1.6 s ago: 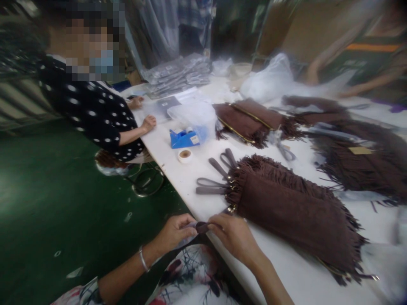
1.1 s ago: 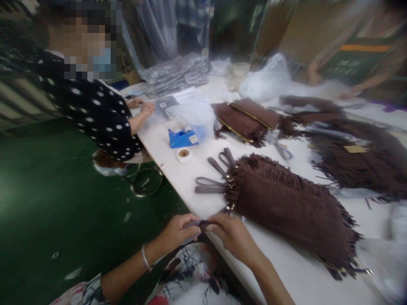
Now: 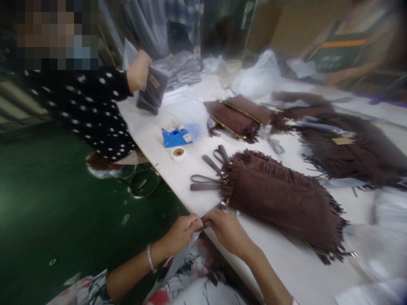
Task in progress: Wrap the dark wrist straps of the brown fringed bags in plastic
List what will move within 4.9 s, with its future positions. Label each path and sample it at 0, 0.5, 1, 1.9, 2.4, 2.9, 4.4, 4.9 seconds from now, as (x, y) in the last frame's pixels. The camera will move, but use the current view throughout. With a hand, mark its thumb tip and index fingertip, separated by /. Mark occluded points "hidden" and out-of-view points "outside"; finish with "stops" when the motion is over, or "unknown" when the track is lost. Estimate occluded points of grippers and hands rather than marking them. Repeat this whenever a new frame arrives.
brown fringed bag with wrist strap: (285, 204) (284, 204) (286, 204) (288, 204) (291, 206) (293, 207) (291, 207) (290, 203)
clear plastic sleeve: (183, 252) (185, 263) (189, 247) (192, 252) (195, 254) (194, 254) (201, 240) (187, 237)
left hand: (202, 221)/(200, 231) (195, 237)/(205, 229) (195, 236)/(201, 226) (204, 237)/(204, 250) (206, 236)/(208, 252) (207, 232)/(207, 238) (215, 232)/(214, 229) (212, 219)/(204, 228)
right hand: (211, 223)/(205, 224) (213, 227)/(207, 232) (213, 226)/(208, 229) (215, 225)/(211, 230) (218, 233)/(211, 234) (219, 232)/(216, 232) (223, 224)/(218, 225) (236, 214)/(230, 211)

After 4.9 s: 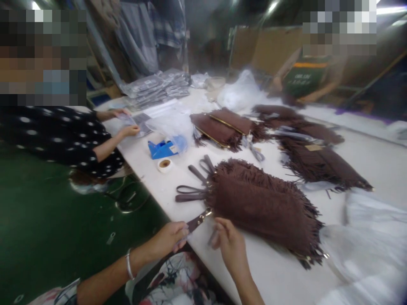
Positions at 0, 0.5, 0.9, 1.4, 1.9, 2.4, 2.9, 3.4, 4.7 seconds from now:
brown fringed bag with wrist strap: (264, 208) (261, 209) (264, 210) (265, 213) (264, 213) (262, 213) (257, 211) (254, 210) (261, 215)
clear plastic sleeve: (167, 252) (174, 243) (180, 252) (182, 254) (176, 251) (187, 249) (186, 246) (187, 248) (189, 257)
left hand: (192, 231)/(186, 241) (186, 227)/(186, 242) (199, 224)/(203, 236) (208, 219)/(210, 224) (210, 215)/(209, 224) (216, 214)/(210, 219) (214, 216)/(207, 219) (207, 224)/(204, 234) (219, 224)/(214, 234)
right hand: (215, 224)/(212, 221) (203, 220)/(203, 220) (205, 226)/(203, 228) (207, 232)/(204, 234) (207, 229)/(203, 234) (210, 230)/(206, 236) (211, 228)/(207, 234) (213, 226)/(211, 232) (211, 240)/(207, 240)

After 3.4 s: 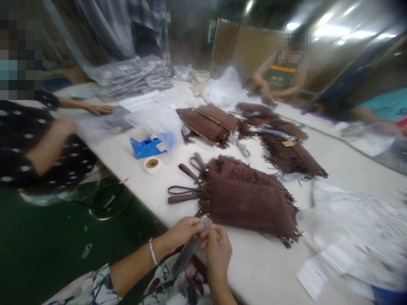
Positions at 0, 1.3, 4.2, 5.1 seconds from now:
brown fringed bag with wrist strap: (249, 205) (255, 209) hidden (260, 213)
clear plastic sleeve: (187, 252) (190, 261) hidden (189, 275)
left hand: (207, 225)/(203, 234) (217, 223)/(212, 232) unknown
right hand: (212, 225)/(209, 231) (211, 240)/(206, 239) outside unknown

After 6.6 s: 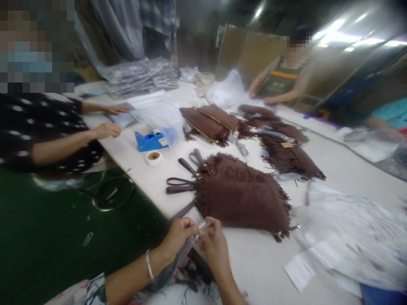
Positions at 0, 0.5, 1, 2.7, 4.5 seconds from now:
clear plastic sleeve: (178, 257) (178, 257) (177, 256) (190, 246) hidden
left hand: (200, 227)/(197, 232) (199, 225)/(196, 228) (200, 224)/(197, 230) (199, 228)/(201, 239) (232, 221)/(229, 222)
right hand: (202, 229)/(206, 220) (204, 229)/(201, 219) (208, 234)/(200, 230) unknown

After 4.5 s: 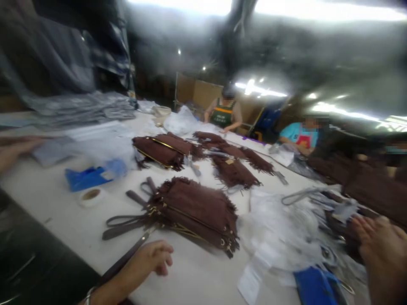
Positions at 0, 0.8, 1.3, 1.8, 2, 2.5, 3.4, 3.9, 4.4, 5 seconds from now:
blue tape dispenser: (318, 288) (318, 288) (318, 288) (318, 288) (318, 288) (318, 288) (318, 288) (318, 288) (318, 288) outside
left hand: (170, 252)/(172, 253) (160, 231)/(159, 219) unknown

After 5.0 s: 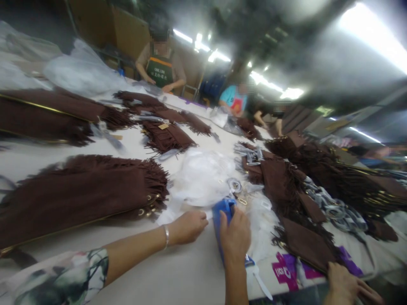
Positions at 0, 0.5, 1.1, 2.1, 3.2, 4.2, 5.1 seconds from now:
blue tape dispenser: (228, 229) (231, 236) (247, 245) (235, 237) (229, 237) stops
clear plastic sleeve: hidden hidden (224, 206) (215, 210) (202, 224) (200, 224) (183, 240)
right hand: (226, 214)/(237, 207) (229, 212)/(243, 213) (249, 217)/(265, 226) (234, 218)/(250, 217) (197, 239)/(203, 236) (205, 230)/(203, 239) (183, 251)/(182, 263)

